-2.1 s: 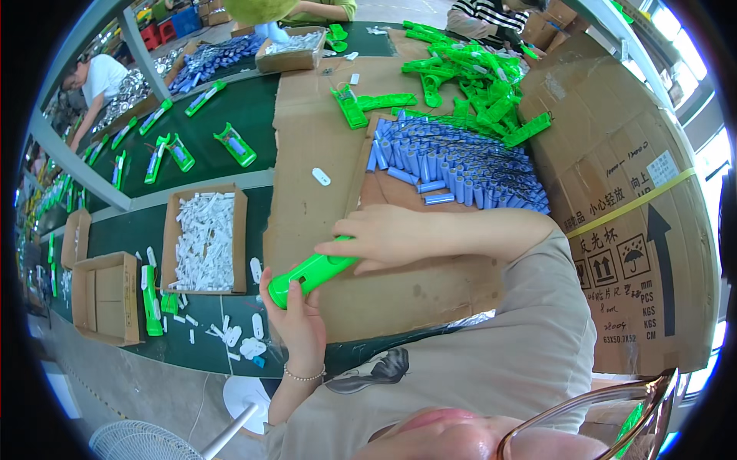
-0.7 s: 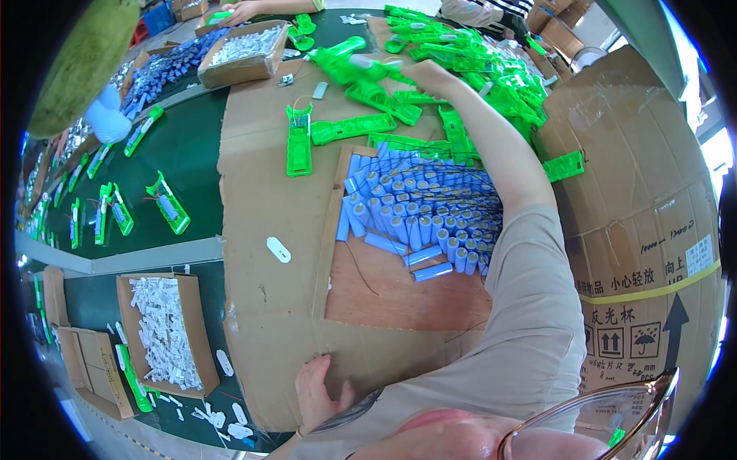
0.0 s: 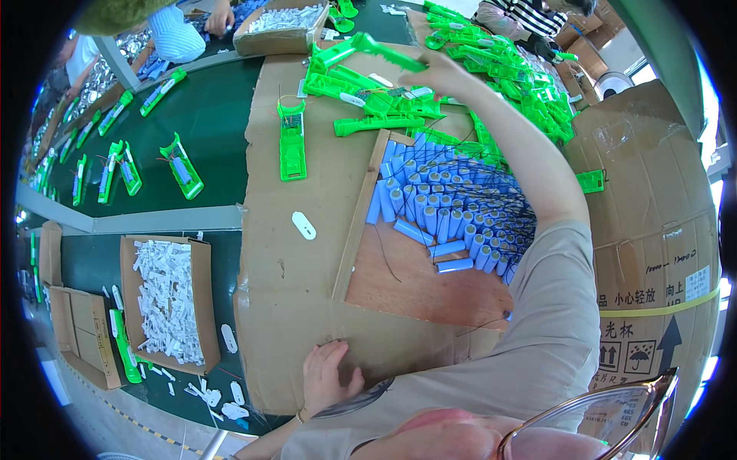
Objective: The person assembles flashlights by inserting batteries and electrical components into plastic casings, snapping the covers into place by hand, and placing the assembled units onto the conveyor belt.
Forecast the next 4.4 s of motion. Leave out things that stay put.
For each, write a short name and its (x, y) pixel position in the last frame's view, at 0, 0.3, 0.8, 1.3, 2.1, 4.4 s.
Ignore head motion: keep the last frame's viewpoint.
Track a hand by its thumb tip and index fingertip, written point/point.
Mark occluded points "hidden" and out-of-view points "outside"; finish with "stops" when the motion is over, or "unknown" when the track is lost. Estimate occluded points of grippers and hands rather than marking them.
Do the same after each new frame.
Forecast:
green flashlight casing: (386, 53) (377, 76) hidden hidden hidden hidden
green flashlight casing: hidden hidden (570, 38) (519, 35) (435, 77) hidden
left hand: (357, 372)/(344, 347) (358, 373)/(345, 347) (354, 372)/(343, 348) (347, 376)/(341, 354) (357, 373)/(349, 351) (367, 368)/(361, 344)
right hand: (408, 80)/(417, 68) (396, 97)/(402, 79) (555, 53)/(569, 67) (523, 39)/(536, 53) (456, 67)/(452, 66) (479, 52)/(481, 46)

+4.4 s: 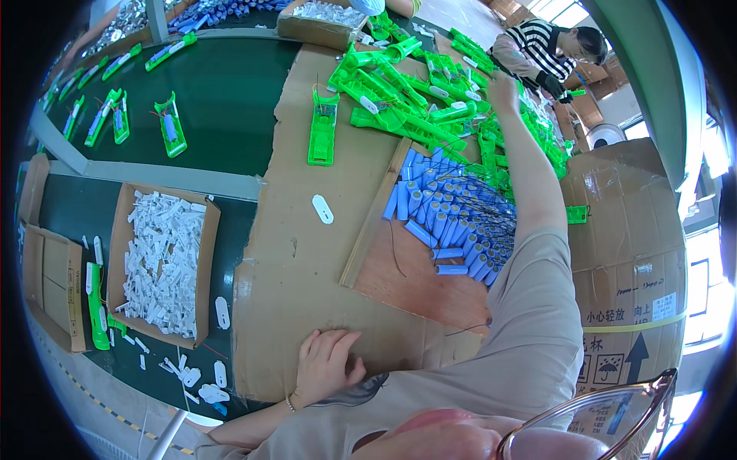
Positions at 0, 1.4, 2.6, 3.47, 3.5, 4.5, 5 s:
green flashlight casing: hidden (274, 380) (305, 386) (305, 404) (305, 404) (276, 385) (288, 379)
left hand: (358, 360)/(357, 334) (264, 398)/(241, 341) (313, 409)/(300, 374) (325, 417)/(288, 384) (323, 415)/(290, 387) (290, 398)/(278, 373) (301, 397)/(287, 367)
right hand: (493, 87)/(496, 81) (306, 379)/(273, 389) (312, 385)/(312, 359) (309, 406)/(297, 374) (309, 402)/(300, 368) (418, 288)/(415, 278) (383, 348)/(387, 319)

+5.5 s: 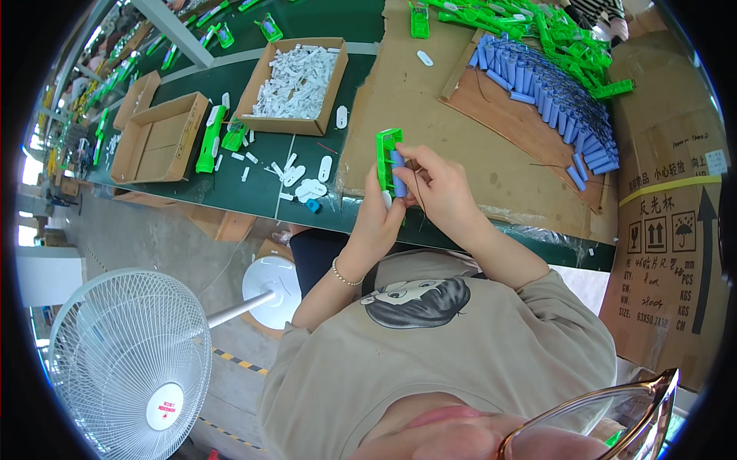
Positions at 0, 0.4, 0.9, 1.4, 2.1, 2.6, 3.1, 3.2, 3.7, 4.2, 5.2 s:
green flashlight casing: (388, 164) (355, 180) (290, 208) (286, 199) (331, 187) (280, 202) (277, 196) (276, 196) (281, 187) (257, 207) (302, 206)
blue battery with wire: (398, 174) (358, 172) (284, 199) (281, 189) (329, 178) (275, 195) (272, 190) (271, 191) (282, 190) (255, 208) (288, 193)
small white plastic piece: hidden hidden hidden (299, 74) (324, 129) (307, 143) (307, 143) (307, 143) (307, 143) (310, 141) (329, 223)
small white plastic piece: hidden hidden hidden hidden hidden hidden (298, 67) (296, 76) (329, 127) hidden hidden
left hand: (401, 196)/(390, 159) (372, 190)/(364, 165) (297, 204)/(296, 187) (296, 195)/(297, 181) (343, 187)/(339, 173) (292, 202)/(289, 189) (287, 195)/(284, 183) (291, 195)/(283, 183) (316, 190)/(288, 172) (283, 202)/(262, 191) (320, 202)/(313, 182)
right hand: (396, 178)/(402, 146) (362, 174)/(351, 155) (305, 73)/(304, 68) (297, 84)/(296, 84) (324, 116)/(322, 106) (293, 80)/(294, 74) (298, 71)/(302, 67) (303, 84)/(303, 79) (337, 132)/(331, 122) (319, 145)/(324, 139) (338, 218)/(320, 206)

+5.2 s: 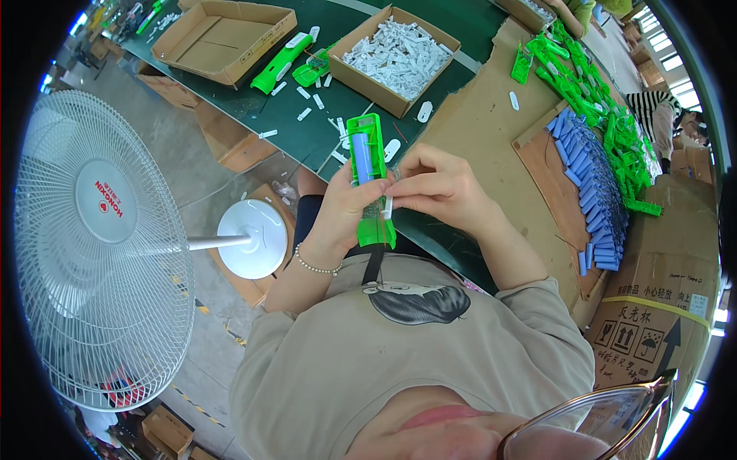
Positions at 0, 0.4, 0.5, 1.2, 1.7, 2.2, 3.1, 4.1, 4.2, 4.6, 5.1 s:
green flashlight casing: (371, 178) (389, 185) (389, 185) (419, 185) (422, 188) (429, 177) (459, 2) stops
green flashlight casing: (644, 207) (644, 207) (644, 207) (644, 207) (644, 207) (644, 207) (644, 207) (644, 207) (644, 207) (644, 207) (620, 219)
blue battery with wire: (363, 158) (379, 158) (378, 158) (424, 177) (428, 180) (445, 165) (461, 3) stops
small white plastic piece: (388, 207) (393, 192) (394, 188) (426, 152) (423, 154) hidden hidden hidden hidden hidden hidden
wooden tray of blue batteries: (575, 190) (575, 190) (575, 190) (575, 190) (575, 190) (575, 190) (575, 190) (579, 196) (579, 195) (559, 200) (558, 198)
left hand: (385, 182)/(382, 158) (397, 176)/(399, 164) (396, 173)/(399, 164) (422, 192)/(413, 169) (423, 197)/(415, 176) (384, 171)/(405, 160) (373, 200)/(380, 193) (518, 145)/(525, 134) (518, 142)/(526, 134) (485, 154)/(494, 147) (472, 167)/(482, 158)
right hand: (400, 206)/(393, 188) (410, 185)/(408, 177) (414, 191)/(410, 178) (435, 163)/(439, 162) (432, 159)/(437, 162) (457, 144)/(445, 136) (476, 63)/(482, 70) (584, 292)/(588, 289) (585, 294)/(588, 290) (577, 296)/(581, 294) (611, 233)/(617, 227)

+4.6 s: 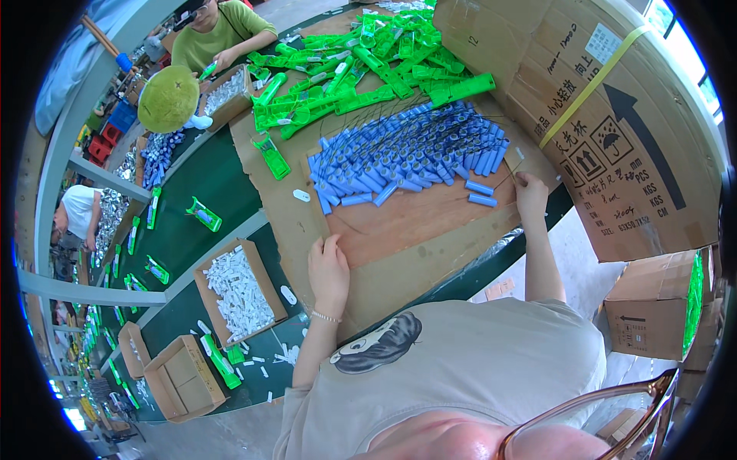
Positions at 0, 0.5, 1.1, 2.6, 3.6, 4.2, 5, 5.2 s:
green flashlight casing: hidden hidden hidden hidden (270, 219) (263, 247) (245, 311) (240, 319)
green flashlight casing: (272, 156) (272, 156) (272, 156) hidden (255, 221) (274, 234) stops
bunch of green casings: (294, 110) (294, 110) (294, 110) (294, 110) (282, 163) (291, 196) stops
green flashlight casing: (463, 89) (464, 97) (468, 105) stops
left hand: (340, 251)/(337, 238) (346, 270)/(342, 256) (348, 270)/(344, 255) (275, 165)/(274, 146) (274, 166)/(261, 172) (272, 230)/(248, 220) (235, 317)/(232, 295) (225, 323)/(222, 302)
right hand: (521, 181)/(522, 174) (477, 107)/(473, 95) (407, 176)/(400, 149) (362, 216)/(359, 210) (362, 218)/(360, 214) (378, 206)/(378, 190) (299, 333)/(288, 324) (314, 338)/(297, 326)

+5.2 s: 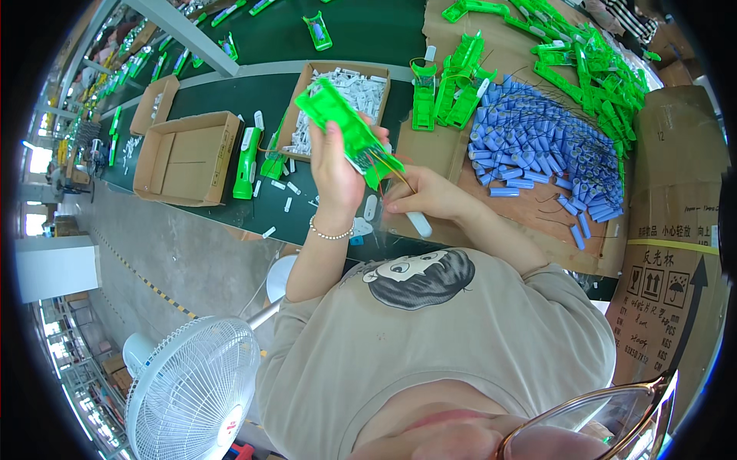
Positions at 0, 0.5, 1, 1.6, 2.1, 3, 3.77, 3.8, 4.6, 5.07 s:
green flashlight casing: (349, 131) (399, 159) (429, 164) (423, 201) (423, 213) (414, 162) (398, 169) (401, 169) (419, 173) (416, 165)
blue battery with wire: (503, 192) (503, 192) (503, 192) (503, 192) (503, 192) (503, 192) (500, 190) (503, 190) (486, 189) (427, 173)
left hand: (332, 121)/(342, 101) (387, 158)/(394, 134) (428, 181)/(431, 155) (433, 188)/(434, 141) (436, 193)/(427, 144) (422, 186)/(413, 155) (407, 186)/(405, 160) (408, 187)/(406, 162) (422, 200)/(421, 164) (421, 199)/(414, 159)
right hand: (390, 209)/(376, 186) (447, 177)/(433, 186) (443, 154)/(447, 141) (457, 162)/(435, 146) (447, 174)/(421, 161) (426, 201)/(433, 203) (489, 188)/(489, 181) (498, 190)/(498, 183) (484, 194)/(486, 175) (423, 178)/(433, 159)

